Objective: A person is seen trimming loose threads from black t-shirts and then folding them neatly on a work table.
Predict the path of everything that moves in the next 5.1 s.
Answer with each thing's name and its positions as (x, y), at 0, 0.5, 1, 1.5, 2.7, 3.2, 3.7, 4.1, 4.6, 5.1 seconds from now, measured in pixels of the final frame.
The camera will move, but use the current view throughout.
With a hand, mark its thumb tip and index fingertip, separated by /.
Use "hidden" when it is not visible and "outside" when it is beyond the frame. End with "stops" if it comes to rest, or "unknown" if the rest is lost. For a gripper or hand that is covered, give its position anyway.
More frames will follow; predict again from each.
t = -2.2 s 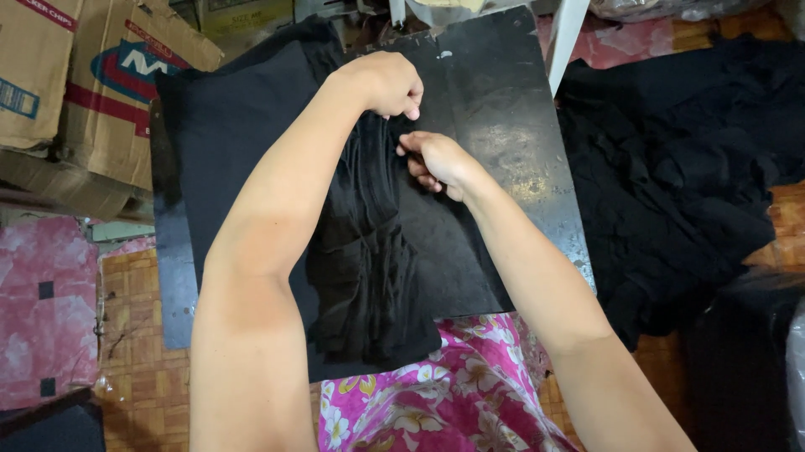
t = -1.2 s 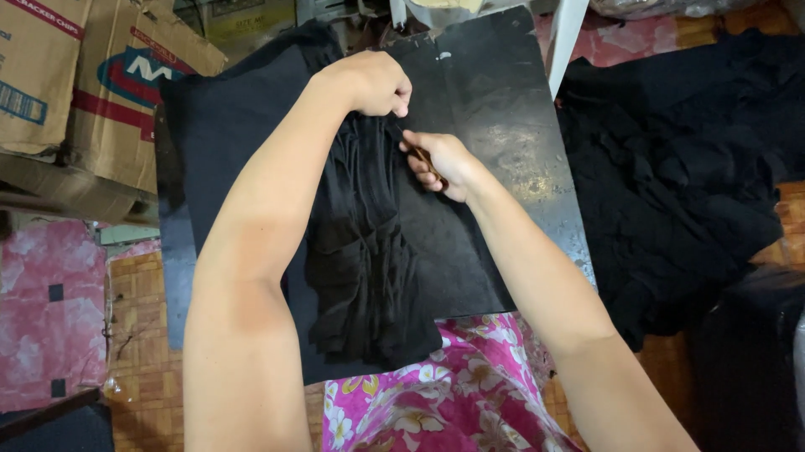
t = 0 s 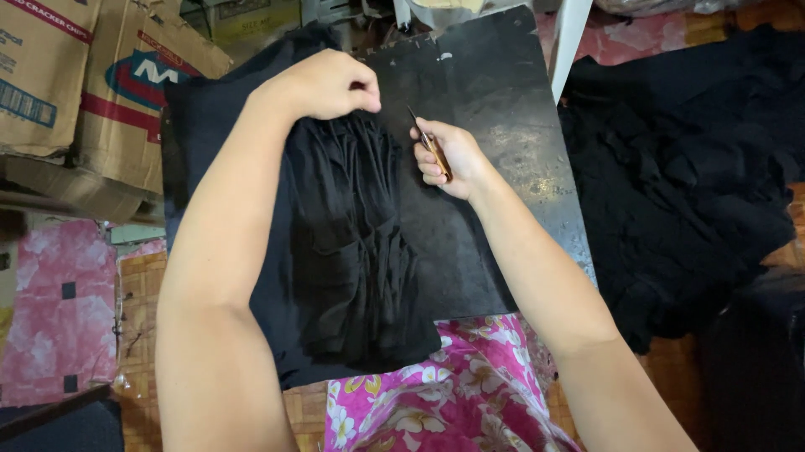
orange thread snips: (431, 147) (432, 146) (433, 145) (433, 145) (385, 126) (395, 125) (461, 85) (481, 62) (397, 126) (386, 152)
left hand: (375, 104)/(371, 112) (334, 76)/(330, 87) (324, 82)/(324, 93) (331, 89)/(359, 63) (332, 123)/(299, 137) (328, 132)/(345, 112) (332, 124)/(376, 115) (383, 118)/(385, 130) (359, 113)/(364, 119) (359, 111)/(361, 116)
right hand: (417, 121)/(415, 136) (419, 119)/(417, 135) (419, 119)/(416, 135) (418, 118)/(415, 135) (382, 145)/(390, 126) (376, 138)/(390, 117) (437, 95)/(455, 86) (451, 81)/(471, 75) (399, 131)/(412, 141) (386, 159)/(398, 165)

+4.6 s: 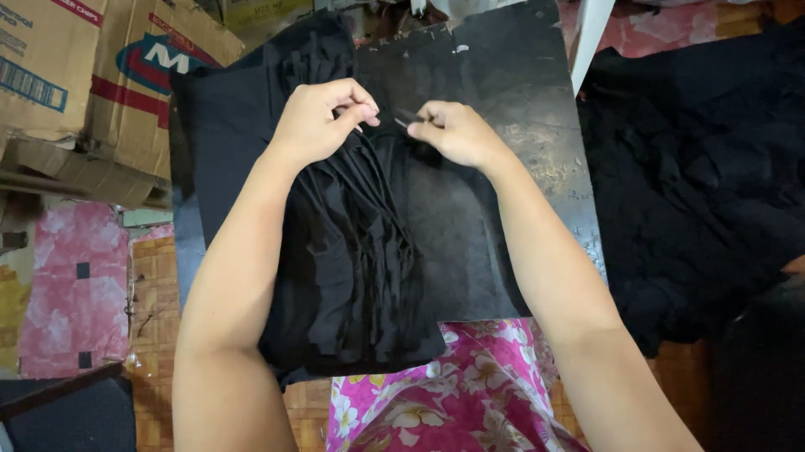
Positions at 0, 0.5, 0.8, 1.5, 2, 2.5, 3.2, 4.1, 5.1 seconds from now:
stack of black t-shirts: (320, 207) (319, 204) (321, 203) (317, 204) (312, 207) (302, 211) stops
orange thread snips: (409, 122) (396, 148) (387, 144) (448, 94) (413, 129) (334, 232) (331, 136) (306, 146) (292, 147)
left hand: (369, 108)/(374, 114) (370, 106)/(372, 112) (372, 105)/(373, 110) (366, 122)/(390, 90) (347, 123)/(345, 123) (243, 133)/(245, 126) (248, 134)/(248, 127) (250, 144)/(245, 138) (251, 144)/(245, 140)
right hand: (410, 127)/(423, 138) (396, 156)/(408, 161) (389, 147)/(404, 163) (411, 105)/(434, 96) (379, 142)/(405, 130) (333, 230)/(338, 230) (295, 145)/(324, 135) (310, 148)/(322, 162) (297, 140)/(312, 166)

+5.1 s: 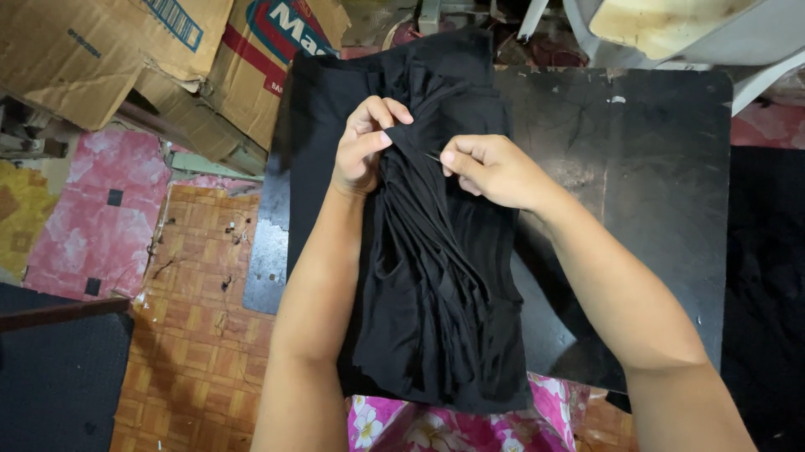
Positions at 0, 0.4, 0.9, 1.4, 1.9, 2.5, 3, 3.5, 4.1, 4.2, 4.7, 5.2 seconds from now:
stack of black t-shirts: (409, 223) (409, 223) (409, 226) (409, 214) (409, 220) (416, 224) (418, 228) (421, 237) (402, 251) (403, 250) (377, 278) (377, 383)
orange thread snips: (438, 158) (431, 159) (431, 153) (563, 141) (576, 130) (626, 140) (620, 144) (647, 125) (593, 165) (591, 176) (573, 257) (573, 257)
left hand: (391, 142)/(383, 136) (392, 143)/(383, 137) (393, 142)/(384, 135) (390, 141)/(383, 132) (404, 141)/(393, 135) (512, 177)/(503, 149) (564, 155)/(556, 156) (412, 91)/(437, 92) (493, 197)/(483, 118) (494, 190)/(475, 128) (337, 126)/(323, 90) (280, 299)/(275, 281)
right hand: (447, 153)/(450, 182) (440, 152)/(448, 176) (442, 148)/(449, 174) (523, 154)/(549, 149) (543, 146)/(559, 143) (564, 165)/(596, 156) (588, 140)/(588, 159) (624, 122)/(614, 143) (582, 158)/(615, 130) (535, 213)/(529, 192) (452, 386)/(429, 376) (522, 290)/(509, 279)

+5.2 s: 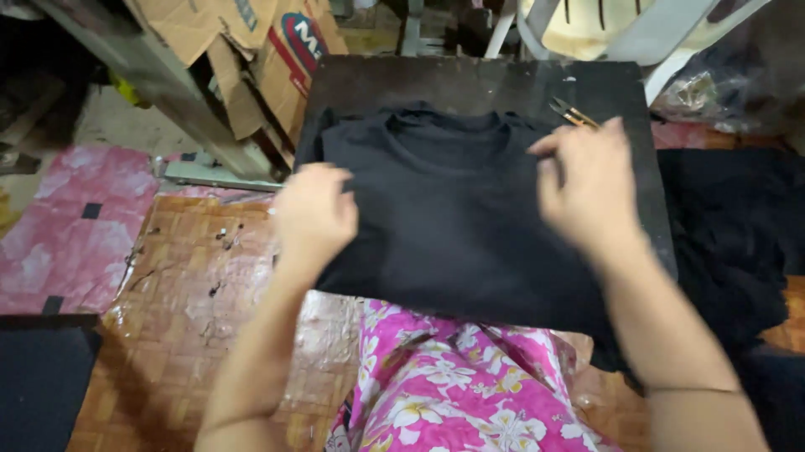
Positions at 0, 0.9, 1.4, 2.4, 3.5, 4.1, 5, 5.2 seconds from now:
stack of black t-shirts: (455, 216) (460, 190) (455, 188) (462, 189) (466, 190) (468, 193) (460, 181) (459, 183)
left hand: (350, 194)/(347, 177) (393, 107)/(381, 100) (386, 119)/(377, 109) (389, 133)/(423, 142) (403, 107)/(393, 101) (460, 94)/(476, 68) (394, 162)/(375, 154) (388, 204)/(381, 197)
right hand: (543, 168)/(535, 156) (539, 94)/(553, 88) (515, 120)/(518, 99) (533, 134)/(500, 137) (523, 112)/(528, 99) (523, 101)/(531, 107) (546, 160)/(557, 151) (539, 202)/(544, 188)

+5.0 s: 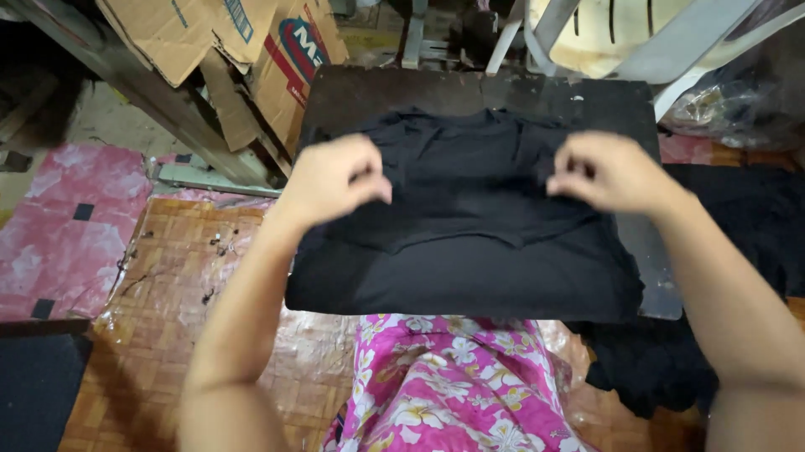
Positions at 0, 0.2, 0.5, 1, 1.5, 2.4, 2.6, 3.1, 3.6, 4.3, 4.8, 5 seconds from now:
left hand: (393, 190)/(372, 181) (385, 233)/(378, 223) (387, 152)/(420, 159) (409, 120)/(406, 107) (411, 106)/(400, 99) (380, 142)/(375, 133) (395, 134)/(382, 126) (389, 120)/(374, 118) (376, 260)/(373, 234) (402, 127)/(389, 122) (404, 125)/(392, 121) (393, 118)/(381, 118)
right hand: (552, 189)/(563, 180) (543, 233)/(548, 217) (555, 147)/(510, 137) (524, 122)/(522, 108) (517, 103)/(535, 94) (541, 133)/(548, 128) (506, 143)/(518, 133) (526, 120)/(542, 120) (542, 269)/(551, 232) (521, 159)/(521, 119) (515, 126)/(522, 121) (525, 121)/(538, 118)

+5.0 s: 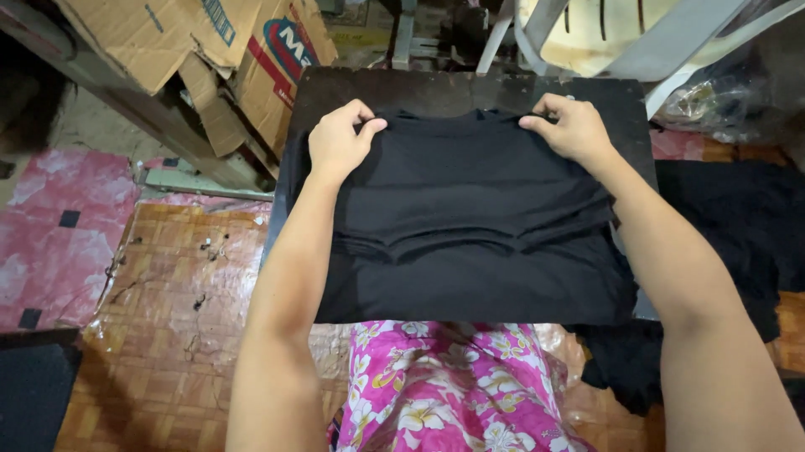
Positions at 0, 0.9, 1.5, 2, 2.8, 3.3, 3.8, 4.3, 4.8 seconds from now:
left hand: (385, 121)/(372, 121) (401, 144)/(393, 131) (398, 124)/(388, 125) (394, 123)/(382, 121) (387, 154)/(372, 137) (366, 133)/(359, 127) (373, 253)/(370, 234) (380, 143)/(372, 134) (377, 123)/(375, 116)
right hand: (520, 122)/(533, 118) (521, 152)/(525, 131) (526, 124)/(532, 110) (524, 166)/(537, 137) (502, 162)/(510, 141) (530, 120)/(535, 124) (547, 254)/(563, 230) (501, 138)/(509, 127) (501, 125)/(511, 118)

